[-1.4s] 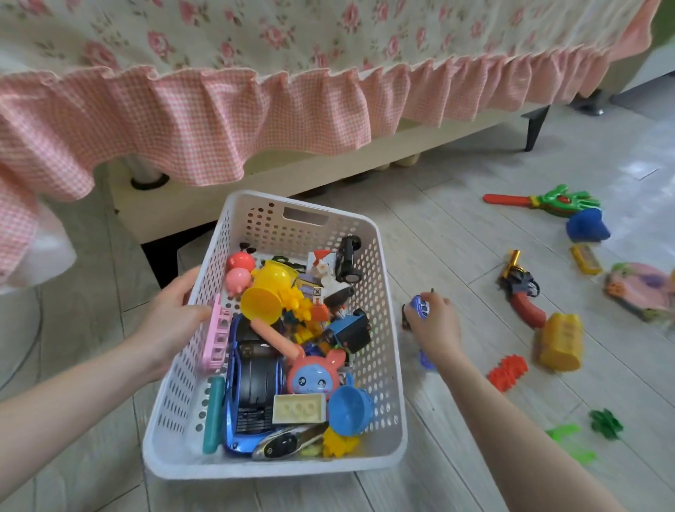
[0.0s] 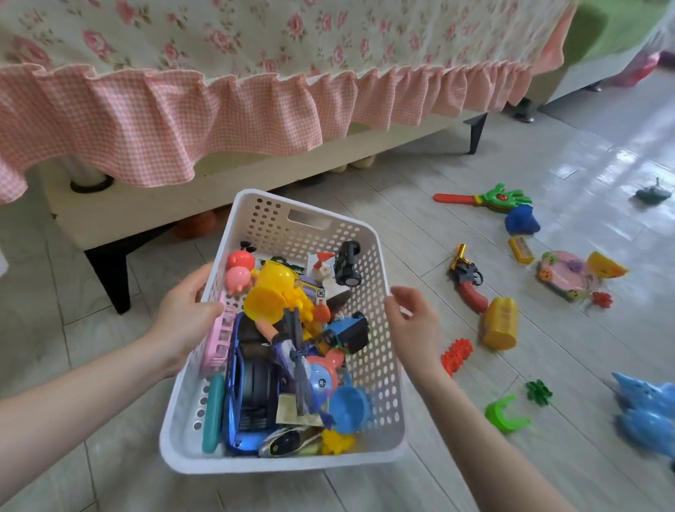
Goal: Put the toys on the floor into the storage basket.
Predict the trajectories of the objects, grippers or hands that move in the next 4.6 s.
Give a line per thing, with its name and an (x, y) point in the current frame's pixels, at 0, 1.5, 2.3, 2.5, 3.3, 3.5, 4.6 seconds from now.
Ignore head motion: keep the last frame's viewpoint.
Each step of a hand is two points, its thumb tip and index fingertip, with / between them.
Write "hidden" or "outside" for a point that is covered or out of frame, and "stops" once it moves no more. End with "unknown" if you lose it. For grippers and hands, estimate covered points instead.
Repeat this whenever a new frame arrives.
white perforated storage basket: (290, 336) (329, 336) (356, 326) (359, 325) (369, 330) stops
light green curved plastic piece: (504, 417) (504, 417) (553, 372) (543, 387) (417, 261) (522, 352) (522, 352)
dark green snowflake block: (539, 392) (539, 392) hidden hidden (445, 231) (414, 246) (414, 246)
yellow plastic bottle: (501, 323) (501, 323) (501, 323) (501, 323) (501, 323) (501, 323) (495, 255)
left hand: (224, 303)/(232, 252) (275, 302)/(281, 254) (310, 281)/(324, 235) (315, 277)/(333, 234) (331, 272)/(348, 231) (333, 272)/(351, 232) (327, 271)/(343, 228)
right hand: (387, 295)/(387, 287) (448, 287)/(440, 284) (540, 371)/(570, 368) (530, 389)/(549, 399) (417, 235)/(428, 231) (453, 261)/(456, 255) (489, 274)/(495, 270)

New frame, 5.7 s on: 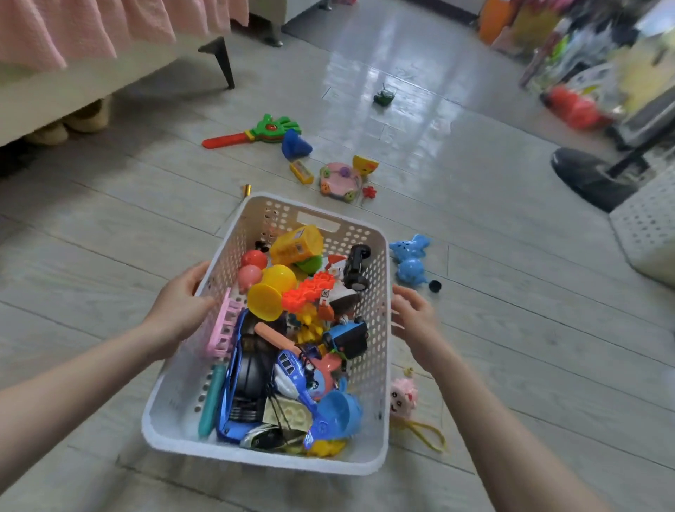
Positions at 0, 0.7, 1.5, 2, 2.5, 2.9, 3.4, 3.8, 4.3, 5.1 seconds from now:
pink pig toy with yellow loop: (402, 396) (414, 332) (239, 338) stops
small black toy wheel: (435, 286) (435, 286) (435, 286) (435, 286) (435, 286) (436, 284) (431, 288) (425, 289) (425, 266) (288, 270)
right hand: (388, 300)/(383, 295) (396, 330)/(406, 318) (385, 265)/(377, 269) (398, 368)/(405, 375) (425, 298)/(426, 299) (430, 286)/(438, 286) (424, 289)/(428, 295) (421, 293)/(426, 297) (425, 264)/(429, 264) (399, 262)/(416, 253)

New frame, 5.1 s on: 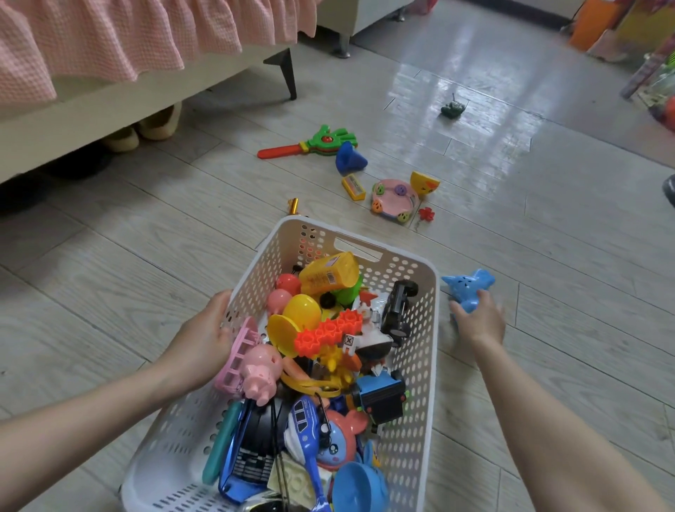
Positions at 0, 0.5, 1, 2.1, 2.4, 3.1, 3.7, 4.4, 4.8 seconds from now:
white perforated storage basket: (298, 380) (299, 380) (304, 388) (269, 369) (191, 304) (197, 260) (229, 257) (230, 276) (235, 273)
light blue animal toy: (468, 289) (468, 291) (418, 252) (136, 221) stops
toy revolver with red grip: (293, 206) (293, 206) (293, 206) (293, 206) (293, 206) (293, 206) (293, 206) (303, 224) (308, 210)
left hand: (228, 319)/(244, 282) (228, 320)/(243, 283) (224, 322)/(245, 287) (167, 320)/(185, 276) (65, 266)/(86, 219) (85, 248)/(77, 213) (119, 272)/(100, 239) (119, 231)/(98, 223) (111, 226)/(96, 222)
right hand: (453, 302)/(476, 292) (459, 304)/(475, 299) (408, 276)/(431, 245) (374, 315)/(390, 290) (302, 232)/(309, 202) (272, 186)/(268, 177) (282, 181)/(269, 172) (304, 240)/(309, 239) (307, 206)/(309, 205)

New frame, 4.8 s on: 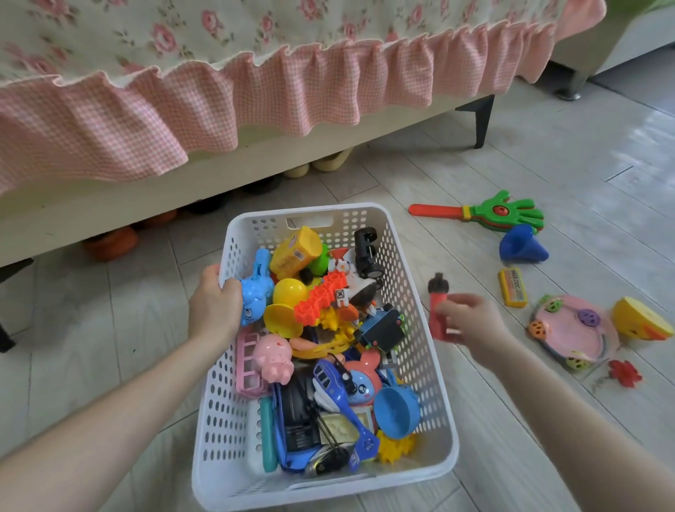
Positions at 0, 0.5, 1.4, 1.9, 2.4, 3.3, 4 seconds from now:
white perforated storage basket: (320, 359) (324, 356) (428, 323) (443, 306) (435, 315) stops
toy revolver with red grip: (438, 299) (332, 339) (386, 351) stops
small yellow rectangular block: (513, 287) (513, 287) (513, 287) (513, 287) (504, 269) (423, 237) (423, 237)
left hand: (229, 277)/(224, 264) (231, 277)/(225, 268) (343, 260)/(355, 260) (380, 235)/(379, 239) (364, 252)/(344, 246) (362, 254)/(342, 248) (367, 253)/(347, 245)
right hand: (433, 309)/(439, 302) (325, 382)/(331, 361) (517, 302)/(506, 302) (533, 248)/(536, 269) (518, 269)/(519, 270) (562, 267)/(568, 264) (547, 333)/(546, 322)

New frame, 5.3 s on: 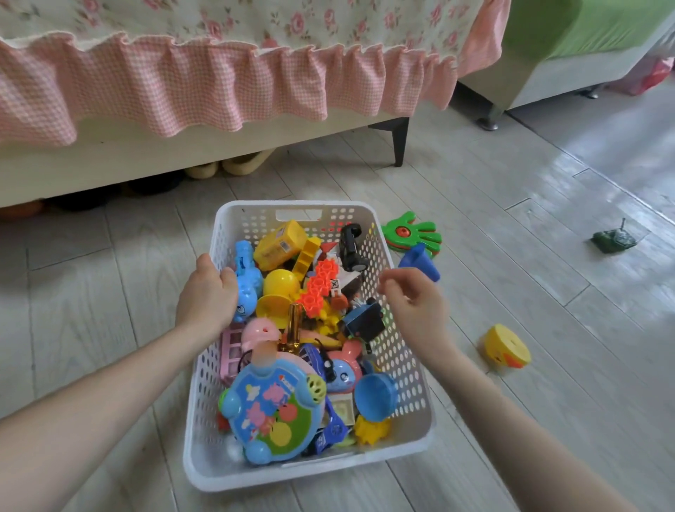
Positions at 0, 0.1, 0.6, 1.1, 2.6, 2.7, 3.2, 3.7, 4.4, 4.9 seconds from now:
yellow half-round toy: (506, 347) (506, 347) (497, 341) (454, 275) (364, 347) stops
red snowflake block: (487, 398) (487, 398) (487, 398) (487, 398) (440, 312) (413, 275) (319, 276) (319, 276) (319, 276) hidden
dark blue plastic cone: (419, 262) (419, 262) (419, 262) (419, 262) (419, 262) (419, 262) (419, 262) (411, 262) (348, 229) (321, 272)
left hand: (223, 264)/(211, 265) (223, 265)/(211, 265) (224, 266)/(211, 260) (226, 265)/(212, 260) (226, 264)/(213, 261) (226, 265)/(214, 261) (217, 263)/(213, 264) (214, 267)/(214, 277) stops
right hand: (386, 281)/(375, 276) (438, 280)/(431, 270) (502, 358)/(507, 333) (447, 283)/(466, 262) (434, 306)/(432, 293) (400, 271)/(398, 256) (410, 244)/(404, 237) (421, 269)/(414, 259) (370, 231)/(363, 213) (401, 237)/(397, 240)

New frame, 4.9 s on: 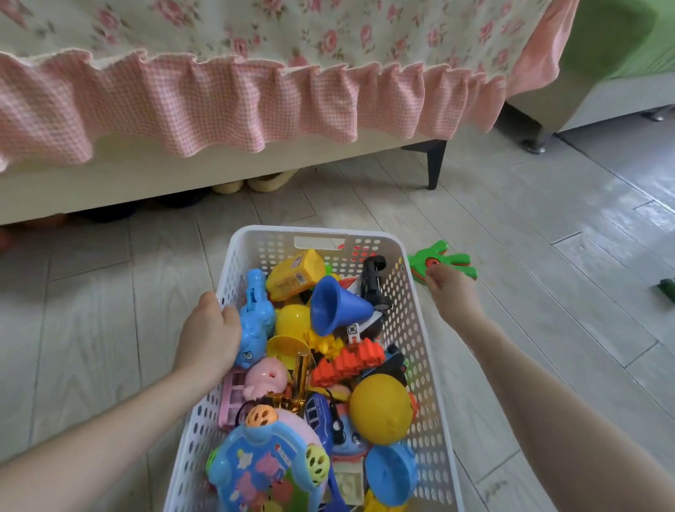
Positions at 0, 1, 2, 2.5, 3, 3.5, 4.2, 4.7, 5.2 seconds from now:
white perforated storage basket: (316, 380) (314, 365) (322, 400) (317, 397) (318, 393) (321, 394) (387, 357) (482, 394) (612, 358)
green hand clapper with red handle: (437, 261) (450, 275) (416, 378) (386, 408) (387, 405) (470, 380) stops
left hand: (226, 301)/(226, 307) (235, 298)/(232, 307) (231, 293)/(224, 306) (229, 291)/(225, 307) (230, 290)/(224, 304) (227, 299)/(224, 306) (295, 258)/(308, 252) (383, 269)/(382, 256) (531, 262)/(518, 249)
right hand: (430, 274)/(425, 276) (406, 272)/(406, 261) (358, 307)/(381, 298) (315, 343)/(342, 323) (326, 348)/(324, 331) (396, 313)/(397, 293) (526, 338)/(523, 349) (622, 365)/(619, 373) outside

